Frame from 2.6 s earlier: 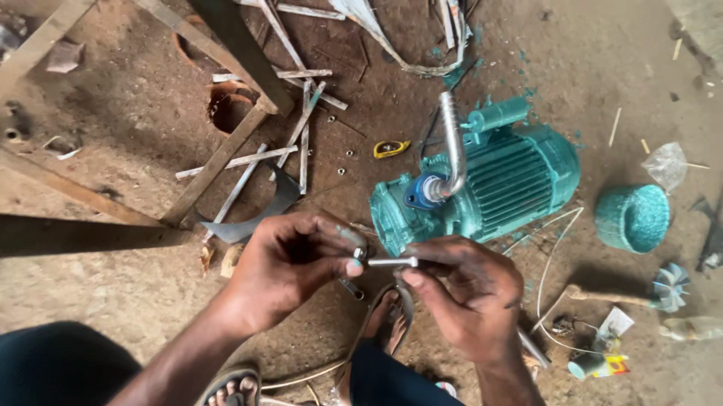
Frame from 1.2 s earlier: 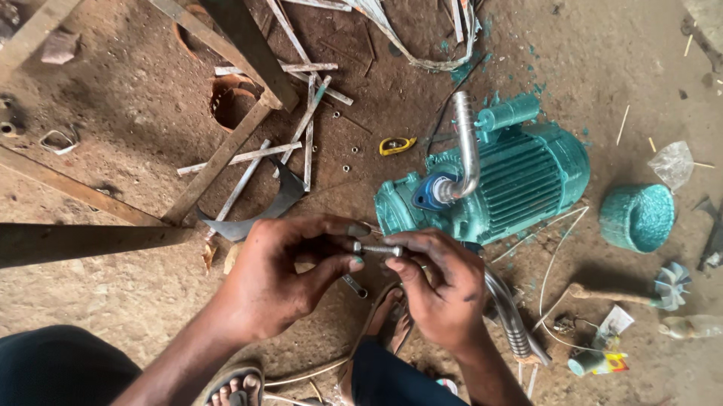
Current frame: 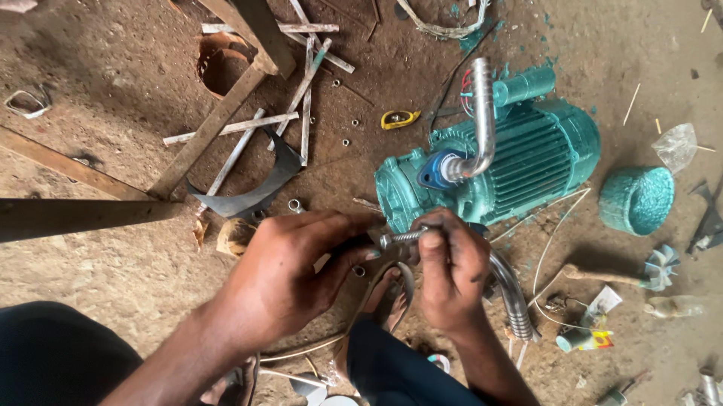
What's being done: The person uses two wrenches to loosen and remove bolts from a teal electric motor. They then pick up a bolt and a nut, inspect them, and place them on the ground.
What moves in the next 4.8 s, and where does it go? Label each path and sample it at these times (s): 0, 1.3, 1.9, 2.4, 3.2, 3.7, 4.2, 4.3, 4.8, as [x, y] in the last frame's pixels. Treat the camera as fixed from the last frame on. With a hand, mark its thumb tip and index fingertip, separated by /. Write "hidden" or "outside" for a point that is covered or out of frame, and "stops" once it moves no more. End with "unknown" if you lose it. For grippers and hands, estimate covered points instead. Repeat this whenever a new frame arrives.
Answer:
steel bolt: [407, 236] [397, 249] [410, 264] [413, 265] [362, 277] [354, 290] [371, 271] [370, 264] [368, 274]
small steel hex nut: [384, 241] hidden [388, 258] [388, 259] [346, 203] [333, 185] stops
left hand: [363, 258]/[378, 224] [355, 240]/[366, 256] [378, 263]/[387, 285] [382, 265]/[389, 287] [314, 196]/[326, 191] [344, 149]/[348, 142] [332, 155]/[334, 156] [331, 159]/[334, 156] [332, 178]/[332, 178]
right hand: [428, 233]/[414, 244] [417, 253]/[408, 261] [442, 259]/[422, 266] [444, 253]/[431, 278] [369, 277]/[366, 269] [361, 290]/[358, 280] [374, 276]/[375, 274] [377, 268]/[377, 263] [373, 276]/[374, 275]

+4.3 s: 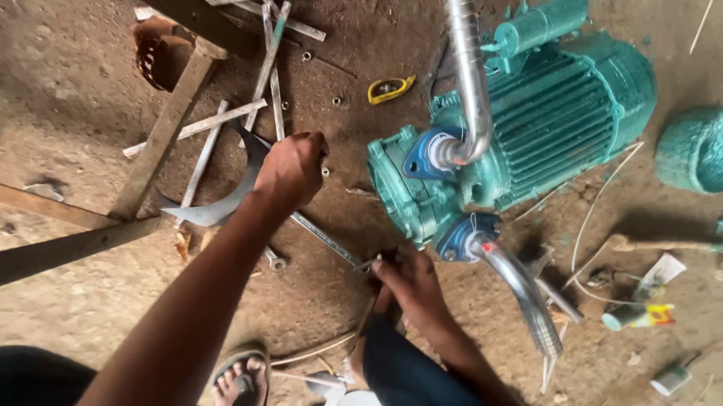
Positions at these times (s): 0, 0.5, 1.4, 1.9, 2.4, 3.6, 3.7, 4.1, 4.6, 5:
small steel hex nut: hidden hidden [361, 271] [354, 263] [354, 258] [358, 276] hidden hidden hidden hidden
left hand: [316, 147]/[319, 143] [324, 167]/[325, 165] [345, 263]/[358, 254] [342, 257]/[349, 255] [342, 263]/[347, 255] [347, 266]/[354, 267] [346, 275]/[350, 268] [321, 293]/[330, 281] [328, 281]/[335, 271] [340, 274]/[340, 273]
right hand: [378, 266]/[379, 260] [376, 274]/[377, 272] [387, 282]/[389, 266] [381, 278]/[390, 265] [377, 276]/[397, 257] [377, 266]/[372, 277] [377, 265]/[370, 273] [348, 286]/[353, 274] [347, 277]/[346, 283] [346, 290]/[339, 295]

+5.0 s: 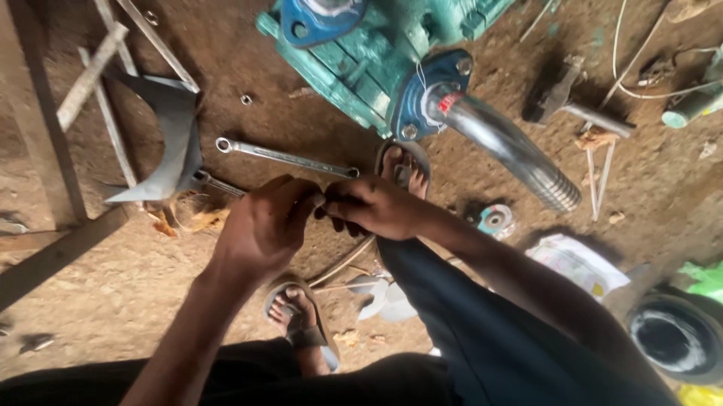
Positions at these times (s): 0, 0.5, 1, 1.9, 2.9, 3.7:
left hand: [312, 198]/[315, 195] [317, 189]/[312, 200] [326, 190]/[318, 198] [342, 190]/[346, 185] [241, 136]/[231, 126] [355, 214]/[357, 193]
right hand: [331, 209]/[328, 215] [333, 212]/[334, 207] [341, 199]/[334, 195] [354, 202]/[350, 192] [411, 92]/[402, 68] [364, 213]/[357, 203]

